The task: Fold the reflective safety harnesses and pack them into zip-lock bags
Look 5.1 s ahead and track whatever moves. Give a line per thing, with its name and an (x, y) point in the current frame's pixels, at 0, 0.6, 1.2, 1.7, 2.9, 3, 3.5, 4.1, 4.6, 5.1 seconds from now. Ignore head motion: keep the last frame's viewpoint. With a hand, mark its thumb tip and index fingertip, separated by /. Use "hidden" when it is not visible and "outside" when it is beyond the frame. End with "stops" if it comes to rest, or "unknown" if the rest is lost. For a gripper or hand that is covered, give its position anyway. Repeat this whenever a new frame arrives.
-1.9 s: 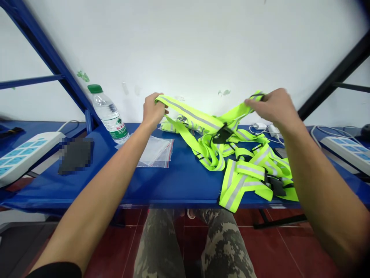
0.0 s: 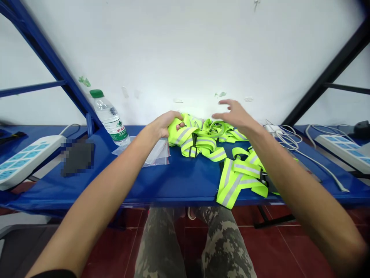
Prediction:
neon yellow reflective safety harness: (195, 139) (192, 140) (202, 139) (211, 130) (200, 108) (200, 106) (203, 111) (200, 113) (202, 99) (201, 143)
left hand: (186, 121)/(184, 120) (174, 113)/(173, 114) (197, 120)/(200, 110) (205, 137)/(199, 115) (166, 69)/(167, 74) (165, 70)/(167, 73) (170, 98)/(169, 99) (173, 57)/(179, 73) (152, 32)/(156, 45) (176, 147)/(179, 142)
right hand: (213, 116)/(217, 106) (195, 144)/(189, 128) (202, 135)/(197, 116) (210, 112)/(217, 117) (246, 87)/(242, 82) (245, 83)/(242, 78) (253, 90)/(260, 84) (239, 101)/(240, 104) (249, 64)/(256, 63) (229, 140)/(227, 137)

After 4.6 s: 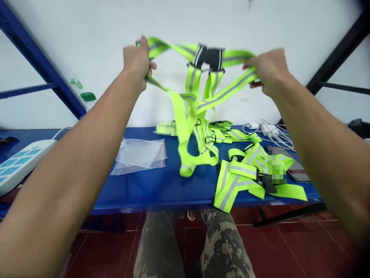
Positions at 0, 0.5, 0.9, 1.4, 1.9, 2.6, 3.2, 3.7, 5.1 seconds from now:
neon yellow reflective safety harness: (197, 100) (196, 146) (196, 150) (197, 151) (194, 149) (197, 157) (198, 155) (195, 155) (196, 149)
left hand: (143, 33)/(148, 46) (171, 151)/(174, 146) (164, 162)/(161, 158) (166, 150)/(164, 152) (159, 141)/(163, 141) (201, 180)/(197, 167) (196, 177)/(195, 167) (185, 166)/(185, 158) (204, 167)/(198, 160)
right hand: (243, 65)/(250, 63) (225, 142)/(223, 139) (230, 159)/(235, 154) (230, 172)/(230, 165) (224, 143)/(225, 141) (221, 169)/(211, 157) (215, 170)/(212, 166) (212, 158)/(207, 152) (221, 142)/(228, 136)

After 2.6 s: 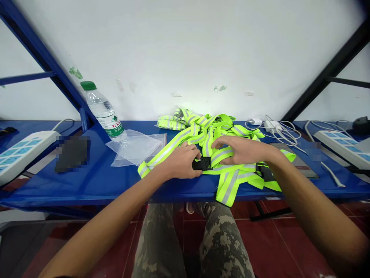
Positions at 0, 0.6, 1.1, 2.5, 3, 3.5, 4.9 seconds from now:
neon yellow reflective safety harness: (199, 151) (200, 149) (197, 149) (198, 143) (185, 141) (188, 143) (191, 145)
left hand: (202, 174)/(198, 161) (197, 171)/(196, 161) (187, 160)/(186, 151) (206, 161)/(200, 155) (203, 152)/(194, 147) (197, 146)/(196, 151) (160, 158)/(155, 160)
right hand: (223, 163)/(213, 151) (217, 164)/(214, 160) (214, 152)/(209, 147) (225, 135)/(231, 130) (192, 146)/(190, 142) (197, 155)/(191, 139) (195, 165)/(192, 158)

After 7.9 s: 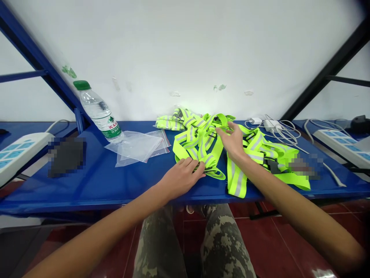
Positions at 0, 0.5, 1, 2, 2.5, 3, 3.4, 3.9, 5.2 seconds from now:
neon yellow reflective safety harness: (201, 148) (201, 149) (193, 146) (195, 147) stops
left hand: (204, 177)/(203, 165) (203, 181)/(204, 169) (200, 179)/(200, 168) (199, 169)/(196, 167) (196, 148)/(189, 161) (192, 148)/(192, 149) (188, 146)/(187, 147) (192, 154)/(186, 157) (189, 144)/(189, 140)
right hand: (216, 128)/(227, 122) (215, 123)/(218, 121) (192, 109)/(194, 110) (203, 168)/(197, 163) (196, 158)/(199, 159) (197, 158)/(196, 159) (198, 167)/(193, 157) (198, 164)/(193, 155) (197, 154)/(193, 155)

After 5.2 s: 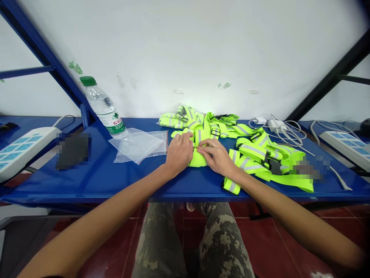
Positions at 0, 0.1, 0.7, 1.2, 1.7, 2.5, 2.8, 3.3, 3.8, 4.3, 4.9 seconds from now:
neon yellow reflective safety harness: (196, 147) (196, 147) (196, 145) (196, 145) (196, 151) (196, 153) (197, 149) (194, 145) (194, 145) (193, 143) (194, 132)
left hand: (191, 141)/(192, 138) (192, 141)/(192, 138) (194, 151)/(193, 152) (195, 143)/(191, 151) (192, 133)/(191, 144) (192, 142)/(189, 145) (195, 147)/(190, 148) (193, 130)/(188, 134) (189, 131)/(187, 133) (202, 148)/(196, 143) (196, 131)/(188, 134)
right hand: (200, 151)/(195, 153) (199, 153)/(194, 153) (197, 164)/(192, 153) (197, 152)/(197, 156) (200, 139)/(203, 151) (197, 164)/(194, 154) (196, 156)/(197, 153) (196, 134)/(199, 139) (188, 156)/(195, 137) (190, 154)/(194, 142) (200, 130)/(209, 119)

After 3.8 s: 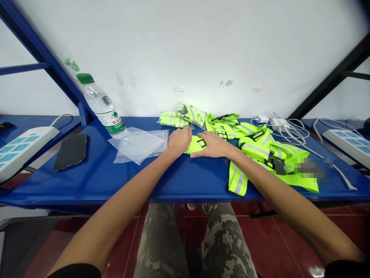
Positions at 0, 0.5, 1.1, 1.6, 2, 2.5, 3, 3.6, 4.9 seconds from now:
neon yellow reflective safety harness: (195, 144) (195, 142) (196, 132) (198, 137) (196, 140) (193, 142) (191, 145) (188, 143) (202, 136)
clear zip-lock bag: (138, 144) (138, 144) (138, 144) (138, 144) (138, 144) (138, 144) (138, 144) (140, 146) (157, 121)
left hand: (190, 130)/(188, 132) (204, 147)/(197, 143) (198, 131)/(189, 134) (204, 139)/(194, 140) (200, 133)/(195, 138) (196, 135)/(197, 137) (191, 129)/(185, 137) (150, 152)/(159, 139) (182, 130)/(181, 125)
right hand: (190, 156)/(196, 136) (191, 154)/(195, 142) (202, 130)/(211, 117) (197, 135)/(199, 134) (196, 142)/(198, 135) (193, 141)/(196, 130) (185, 157)/(191, 144) (187, 148)/(192, 138) (197, 140)/(204, 132)

